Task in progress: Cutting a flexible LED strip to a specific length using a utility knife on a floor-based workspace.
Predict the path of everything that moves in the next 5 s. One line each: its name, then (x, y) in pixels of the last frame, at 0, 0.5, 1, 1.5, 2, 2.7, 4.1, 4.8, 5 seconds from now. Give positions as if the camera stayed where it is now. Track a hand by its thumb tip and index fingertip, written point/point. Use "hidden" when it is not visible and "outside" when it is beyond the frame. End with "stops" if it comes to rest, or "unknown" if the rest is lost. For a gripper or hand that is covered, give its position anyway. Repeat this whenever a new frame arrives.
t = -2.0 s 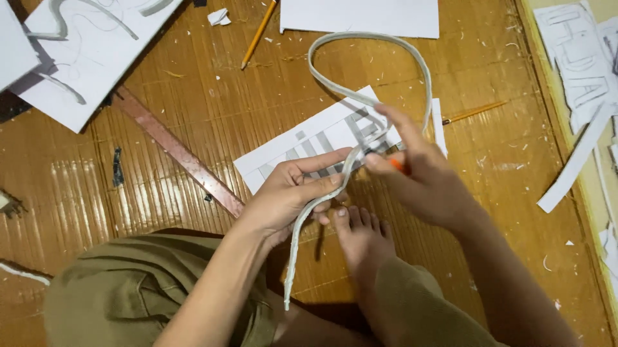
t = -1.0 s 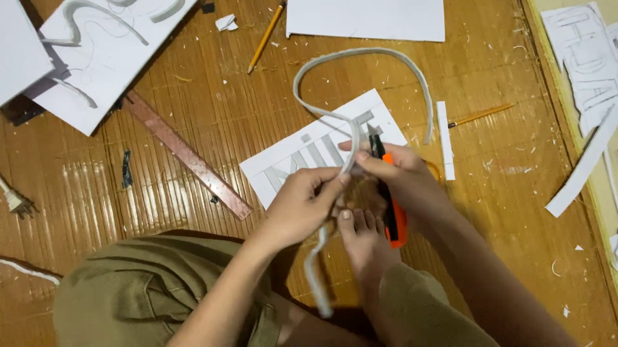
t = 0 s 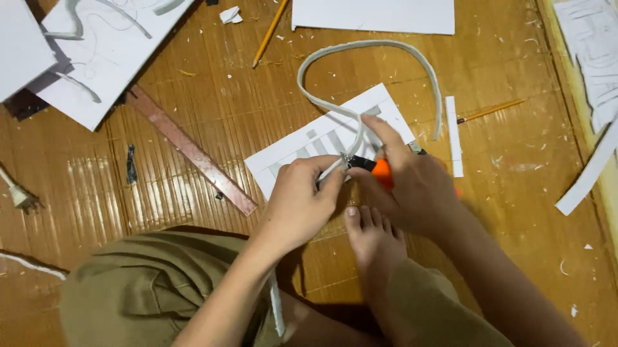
white flexible LED strip: (355, 117) (353, 122) (345, 123) (347, 133) (343, 137) (343, 138) (306, 124) (349, 132) (352, 131)
orange and black utility knife: (388, 173) (392, 172) (415, 155) (400, 167) (390, 176) (398, 176) hidden (385, 173) (389, 166)
left hand: (337, 177)/(351, 177) (332, 180)/(353, 176) (322, 174)/(327, 168) (317, 182)/(323, 174) (310, 185)/(321, 180) (310, 187)/(323, 180) (313, 133)/(347, 131) (335, 150)/(347, 148) (338, 152)/(348, 148)
right hand: (354, 176)/(372, 119) (361, 179)/(374, 119) (389, 150)/(404, 107) (372, 160)/(382, 118) (359, 174)/(363, 131) (365, 162)/(366, 136) (390, 139)/(362, 129) (345, 178)/(372, 136) (353, 165)/(381, 129)

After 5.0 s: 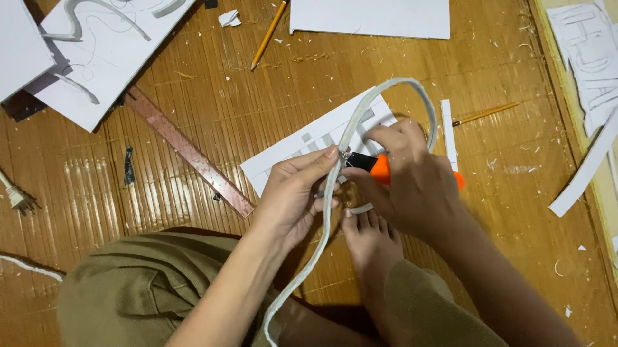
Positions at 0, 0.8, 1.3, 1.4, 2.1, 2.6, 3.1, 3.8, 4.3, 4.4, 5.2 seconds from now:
white flexible LED strip: (347, 135) (365, 133) (364, 133) (361, 133) (356, 144) (355, 136) (355, 141) (358, 145) (356, 147) stops
orange and black utility knife: (383, 170) (440, 136) (380, 183) (374, 186) (415, 147) (371, 177) (417, 154) (417, 149) (397, 162) (392, 161) (402, 157)
left hand: (332, 156)/(343, 152) (342, 176)/(350, 166) (324, 174)/(328, 160) (324, 179)/(324, 166) (324, 178)/(324, 172) (319, 173)/(320, 169) (325, 176)/(319, 170) (331, 180)/(325, 178) stops
right hand: (347, 169)/(376, 133) (416, 120)/(442, 99) (350, 184)/(374, 160) (348, 190)/(366, 159) (393, 132)/(419, 115) (345, 184)/(364, 152) (399, 141)/(418, 121) (397, 135)/(418, 120) (373, 162)/(397, 137) (371, 163)/(392, 135) (381, 147)/(404, 123)

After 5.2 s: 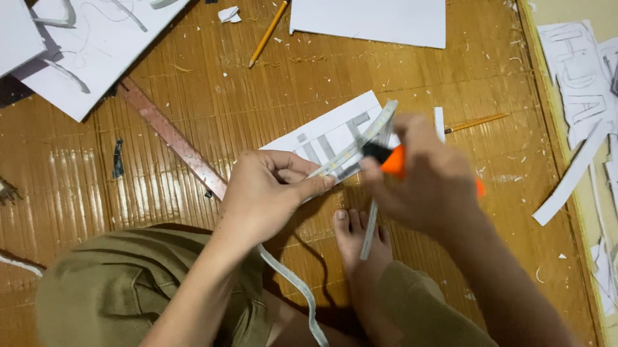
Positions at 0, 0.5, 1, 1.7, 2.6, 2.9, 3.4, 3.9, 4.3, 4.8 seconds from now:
orange and black utility knife: (396, 162) (402, 158) (389, 167) (370, 183) (387, 163) (368, 180) (370, 182) (379, 180) (389, 167) (385, 173)
left hand: (323, 183)/(319, 181) (324, 186)/(318, 180) (320, 181)/(319, 176) (307, 180)/(308, 164) (324, 184)/(329, 165) (323, 180)/(330, 163) (322, 180)/(333, 166) (321, 185)/(332, 171) stops
right hand: (377, 151)/(399, 129) (383, 147)/(402, 127) (364, 170)/(389, 133) (348, 181)/(372, 156) (365, 155)/(376, 141) (343, 180)/(366, 157) (342, 180)/(377, 159) (343, 181)/(389, 159) (360, 157)/(398, 147) (357, 169)/(391, 154)

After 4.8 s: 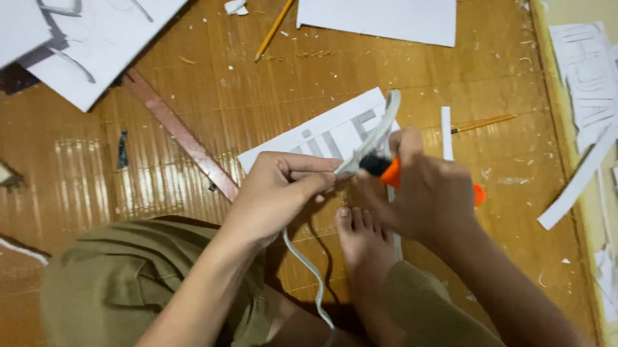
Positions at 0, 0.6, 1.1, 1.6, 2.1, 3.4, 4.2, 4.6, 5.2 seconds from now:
white flexible LED strip: (361, 152) (370, 153) (370, 153) (368, 141) (370, 141) (368, 127) stops
orange and black utility knife: (392, 173) (381, 187) (389, 190) (380, 192) (391, 187) (391, 168) (398, 165) (397, 169) (386, 165)
left hand: (327, 181)/(342, 171) (337, 189)/(308, 167) (334, 193)/(306, 178) (331, 188)/(305, 180) (335, 191)/(309, 189) (328, 188)/(312, 204) (331, 191)/(309, 211) stops
right hand: (364, 167)/(398, 153) (348, 190)/(389, 159) (348, 196)/(394, 169) (348, 201)/(384, 168) (355, 190)/(397, 191) (363, 164)/(392, 151) (376, 160)/(399, 142) (369, 170)/(392, 145) (363, 160)/(382, 146)

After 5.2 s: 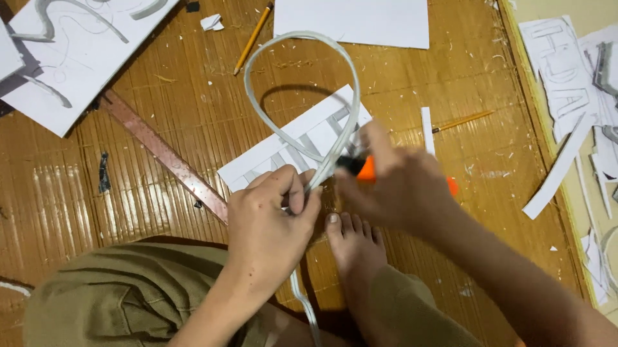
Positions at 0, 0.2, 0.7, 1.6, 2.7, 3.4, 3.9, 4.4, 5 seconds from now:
white flexible LED strip: (348, 133) (350, 131) (352, 139) (380, 127) (364, 129) (362, 130) (365, 127) (367, 120) (384, 124)
orange and black utility knife: (368, 169) (374, 161) (393, 141) (428, 134) (369, 186) (375, 182) (363, 189) (436, 119) (434, 141)
left hand: (310, 197)/(293, 221) (313, 199)/(296, 224) (315, 201)/(301, 226) (304, 191)/(297, 202) (319, 188)/(320, 168) (316, 188)/(318, 170) (310, 186)/(311, 167) (313, 185)/(309, 168) (320, 210)/(319, 195)
right hand: (344, 165)/(363, 150) (356, 154)/(374, 141) (370, 139)/(396, 118) (411, 94)/(398, 98) (338, 192)/(369, 169) (343, 179)/(374, 173) (332, 190)/(364, 181) (413, 108)/(440, 107) (404, 106)/(391, 110)

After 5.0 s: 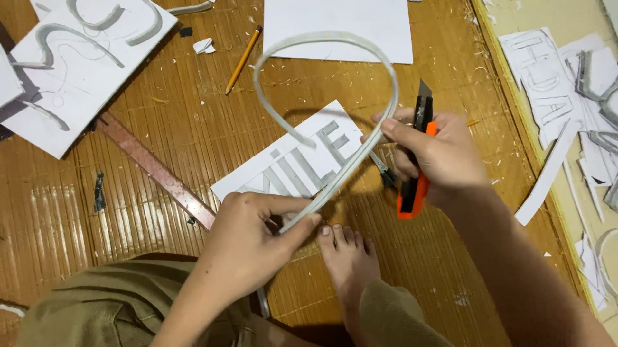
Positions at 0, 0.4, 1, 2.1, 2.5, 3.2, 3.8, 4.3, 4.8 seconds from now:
white flexible LED strip: (370, 142) (367, 145) (363, 138) (325, 143) (325, 145) stops
orange and black utility knife: (417, 156) (398, 185) (377, 188) (351, 201) (352, 200) (354, 199) (361, 184) (352, 199) (351, 199)
left hand: (313, 224)/(312, 209) (290, 231)/(298, 244) (316, 208)/(314, 180) (304, 193)/(315, 205) (303, 195)/(314, 206) (306, 197)/(315, 212) (305, 198)/(316, 210) (304, 198)/(312, 216) (304, 196)/(307, 208)
right hand: (387, 124)/(376, 128) (387, 137)/(377, 136) (356, 157)/(347, 156) (327, 202)/(356, 143) (329, 201)/(357, 141) (329, 198)/(358, 138) (330, 177)/(376, 119) (325, 201)/(355, 139) (322, 200)/(358, 137)

